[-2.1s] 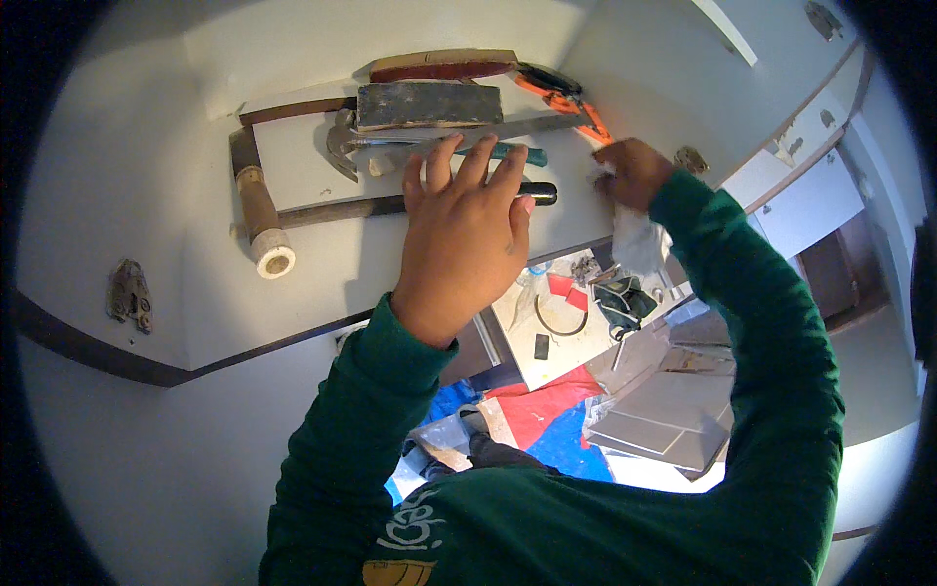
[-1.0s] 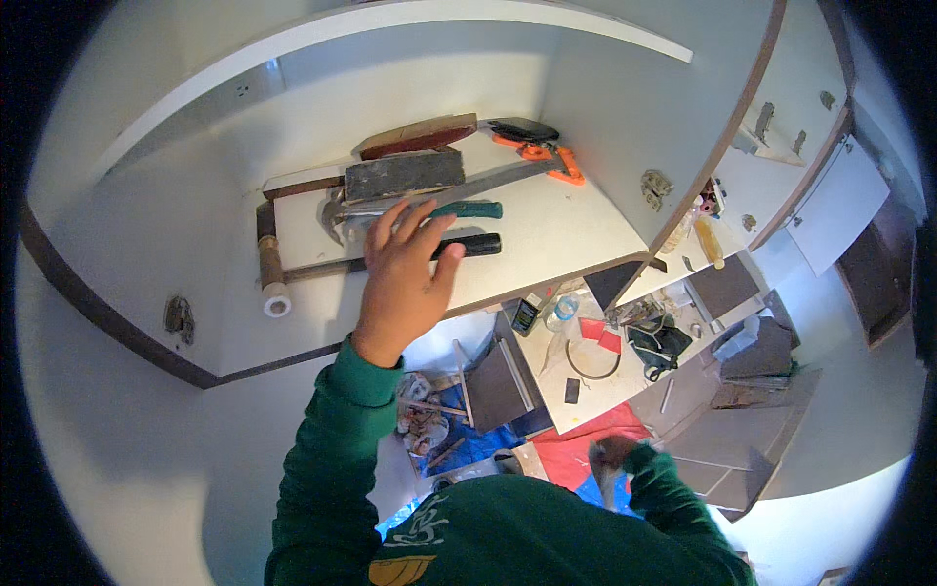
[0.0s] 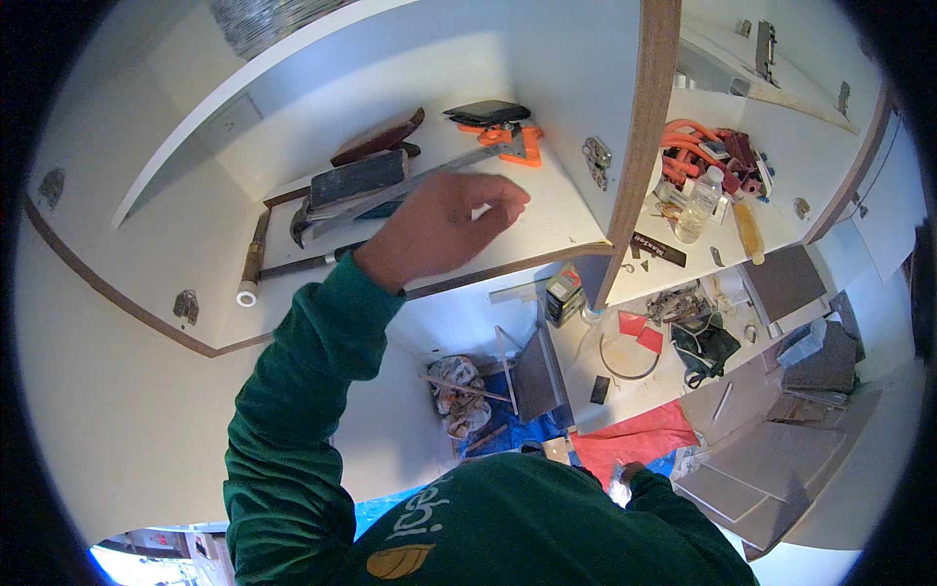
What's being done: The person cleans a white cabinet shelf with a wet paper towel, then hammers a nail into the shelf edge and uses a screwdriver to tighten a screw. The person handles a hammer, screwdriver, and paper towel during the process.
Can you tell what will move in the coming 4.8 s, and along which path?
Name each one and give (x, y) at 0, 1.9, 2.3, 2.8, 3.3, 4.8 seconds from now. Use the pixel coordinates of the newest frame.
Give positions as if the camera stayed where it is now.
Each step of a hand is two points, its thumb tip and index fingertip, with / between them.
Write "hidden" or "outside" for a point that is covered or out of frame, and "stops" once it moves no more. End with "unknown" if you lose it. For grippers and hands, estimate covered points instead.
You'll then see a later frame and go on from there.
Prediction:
crumpled white paper towel: (619, 489) (610, 493) (607, 490) (610, 492) (604, 493) (592, 307)
left hand: (520, 225)/(525, 213) (596, 284)/(604, 274) (598, 280)/(603, 272) (594, 275)/(603, 266) (587, 270)/(598, 267) (583, 264)/(591, 248)
right hand: (609, 477)/(609, 474) (605, 487)/(605, 479) (603, 476)/(603, 473) (606, 477)/(608, 476) (600, 469)/(605, 469) (616, 263)/(611, 260)

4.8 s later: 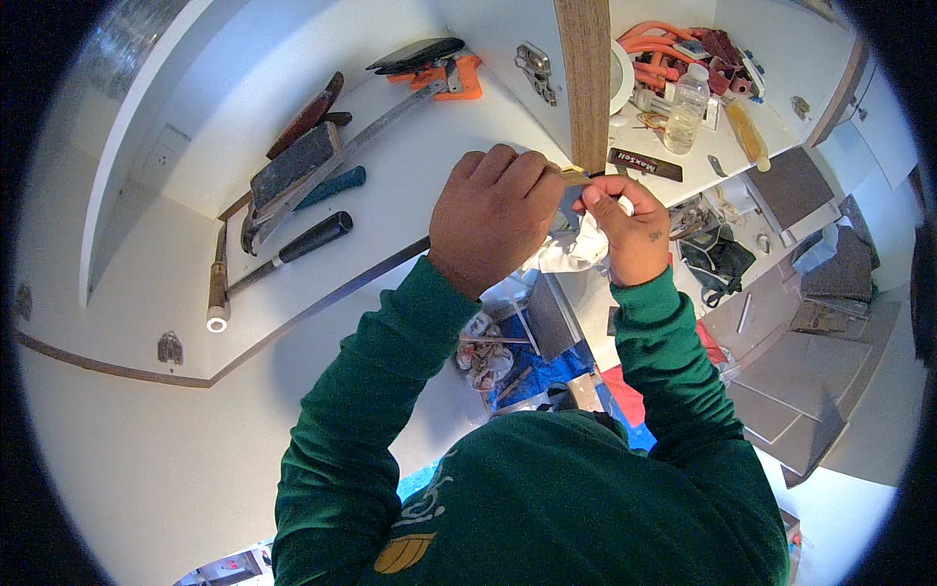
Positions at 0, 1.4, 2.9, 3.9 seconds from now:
left hand: (547, 200)/(551, 180) (549, 193)/(550, 180) (562, 179)/(549, 166) (563, 180)/(550, 169)

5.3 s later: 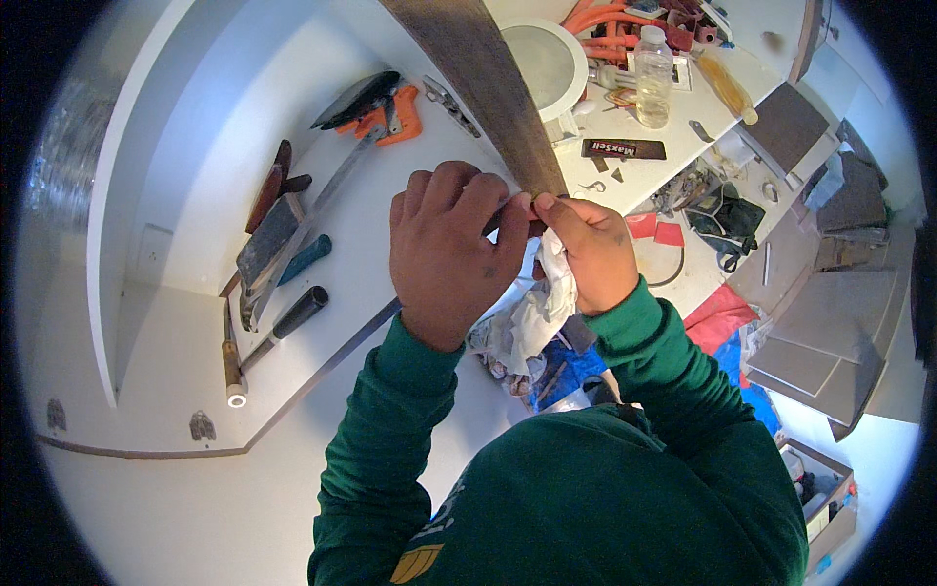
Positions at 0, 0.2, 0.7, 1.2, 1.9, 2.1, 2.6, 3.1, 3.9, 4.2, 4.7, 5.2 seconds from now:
crumpled white paper towel: (542, 305) (539, 306) (539, 299) (533, 302) (543, 285) (545, 277) (559, 297) (602, 387) (615, 381) (600, 322) (395, 173) (395, 173)
piece of wood-grain edge banding: (537, 211) (535, 210) (534, 203) (534, 204) (528, 206) (526, 205) (552, 232) (597, 338) (611, 333) (602, 334) (579, 339) (567, 383)
left hand: (512, 204)/(496, 203) (512, 204)/(496, 197) (518, 201)/(499, 190) (520, 212)/(503, 197) (507, 230)/(501, 211) (509, 231)/(502, 211) (514, 237)/(506, 214) (535, 212)/(534, 196) (581, 367)/(569, 338) (551, 402)/(513, 321) (309, 280)/(286, 265) (209, 347)/(222, 354)
right hand: (545, 201)/(523, 217) (545, 201)/(523, 214) (543, 203)/(523, 218) (544, 202)/(522, 219) (536, 209)/(530, 208) (535, 207)/(529, 210) (557, 219)/(548, 226) (601, 322)/(594, 329) (622, 317)/(607, 342) (615, 276)/(558, 270) (556, 334)/(565, 328) (544, 364)/(541, 356)

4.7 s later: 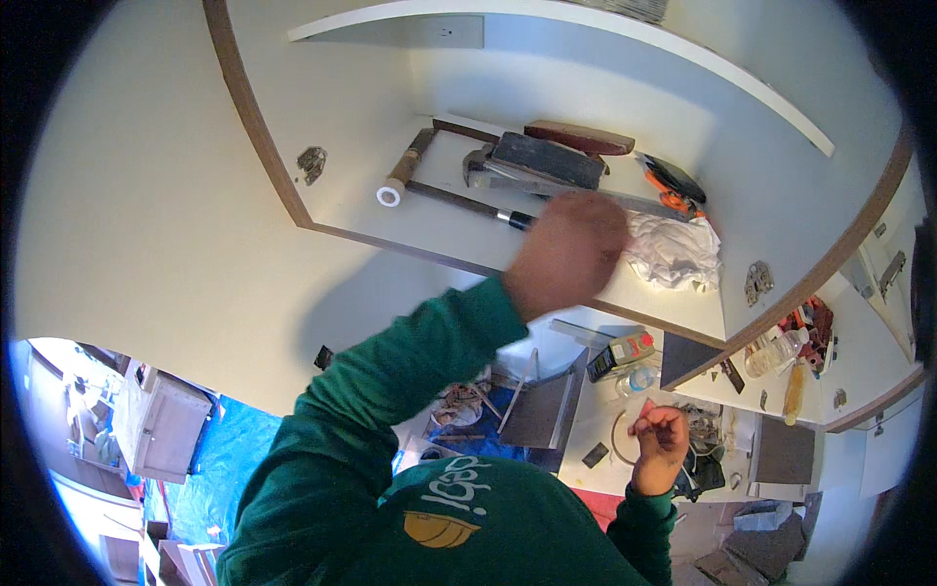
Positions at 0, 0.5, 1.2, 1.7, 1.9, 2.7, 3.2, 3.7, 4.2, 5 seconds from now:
claw hammer with teal grip: (539, 189) (539, 189) (511, 175) (477, 146) (468, 119) (507, 233) (612, 390) (652, 460) (656, 395) (646, 383)
hand saw with orange handle: (600, 195) (600, 195) (600, 195) (578, 177) (575, 165) (589, 202) stops
piece of wood-grain edge banding: (654, 432) (593, 452) (580, 450) (579, 442) (576, 436) hidden hidden hidden hidden hidden
left hand: (618, 242)/(619, 218) (453, 146)/(437, 160) (439, 140)/(433, 133) (412, 93)/(394, 92) (402, 87)/(382, 87) (418, 134)/(439, 97) (660, 395)/(710, 340) (660, 384)/(691, 358) (697, 335)/(711, 334) (705, 334)/(714, 331)
right hand: (650, 419)/(649, 420) (593, 428)/(596, 422) (566, 444)/(566, 443) (567, 437)/(568, 436) (566, 432)/(567, 428) (696, 397)/(694, 377) (614, 424)/(621, 404) (639, 451)/(638, 444) (683, 402)/(650, 385) (682, 397)/(653, 368)

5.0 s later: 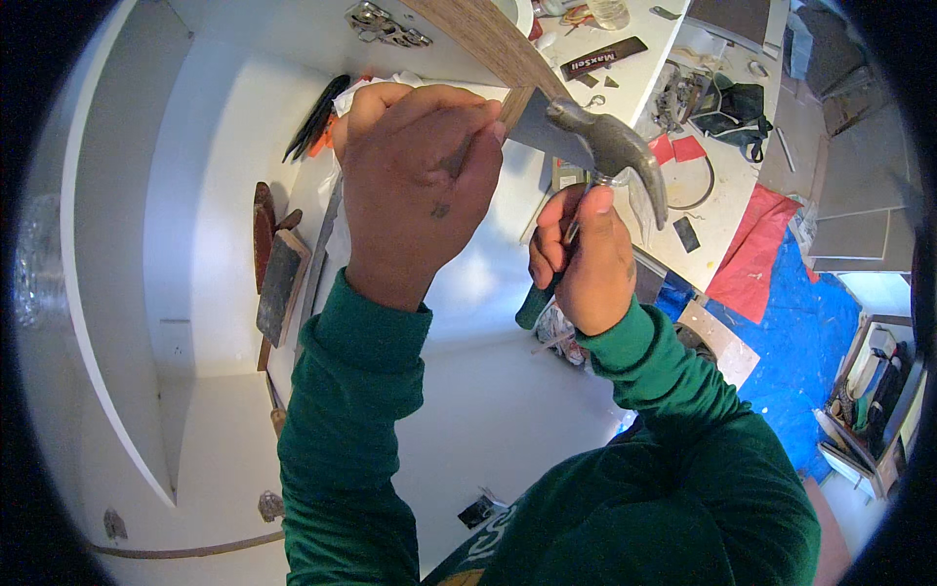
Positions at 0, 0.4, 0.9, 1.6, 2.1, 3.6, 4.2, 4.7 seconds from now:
claw hammer with teal grip: (578, 220) (573, 222) (577, 214) (591, 211) (577, 194) (582, 176) (661, 211) (586, 178)
left hand: (492, 131)/(488, 112) (490, 130)/(487, 122) (488, 129)/(489, 111) (487, 129)/(484, 120) (491, 126)/(481, 119) (484, 130)/(484, 113) (500, 126)/(485, 122) (517, 102)/(491, 111)
right hand: (608, 187)/(546, 221) (602, 199)/(535, 231) (606, 180)/(544, 219) (605, 176)/(561, 225) (584, 163)/(549, 221) (579, 154)/(557, 204) (689, 179)/(632, 220) (600, 153)/(565, 200)

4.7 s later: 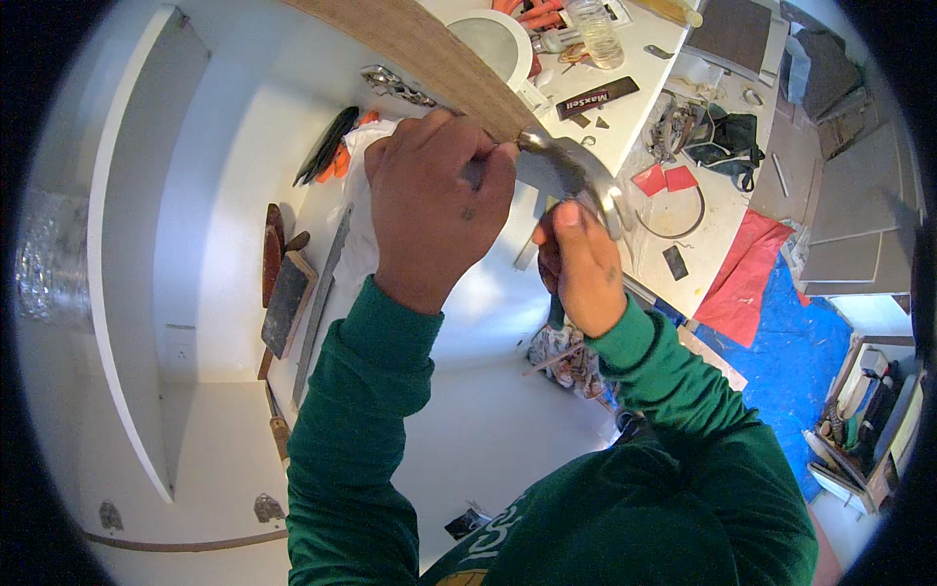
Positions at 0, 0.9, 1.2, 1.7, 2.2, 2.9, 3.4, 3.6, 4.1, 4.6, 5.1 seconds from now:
claw hammer with teal grip: (567, 223) (568, 215) (567, 216) (568, 223) (578, 219) (583, 237) (563, 232) (583, 230) (712, 334) (678, 292) (684, 286)
left hand: (507, 156)/(484, 164) (507, 157)/(482, 167) (506, 156)/(482, 165) (504, 157)/(483, 165) (491, 158)/(478, 162) (488, 155)/(476, 162) (489, 155)/(478, 161) (491, 160)/(478, 164) (605, 260)/(596, 224) (511, 194)/(518, 165) (522, 188)/(534, 155)
right hand: (579, 202)/(548, 241) (559, 202)/(548, 232) (552, 210)/(551, 228) (551, 214)/(550, 229) (558, 203)/(543, 235) (565, 207)/(532, 179) (556, 195)/(518, 156) (569, 197)/(534, 165) (700, 313)/(696, 311) (675, 243)/(639, 251) (676, 235)/(643, 256)

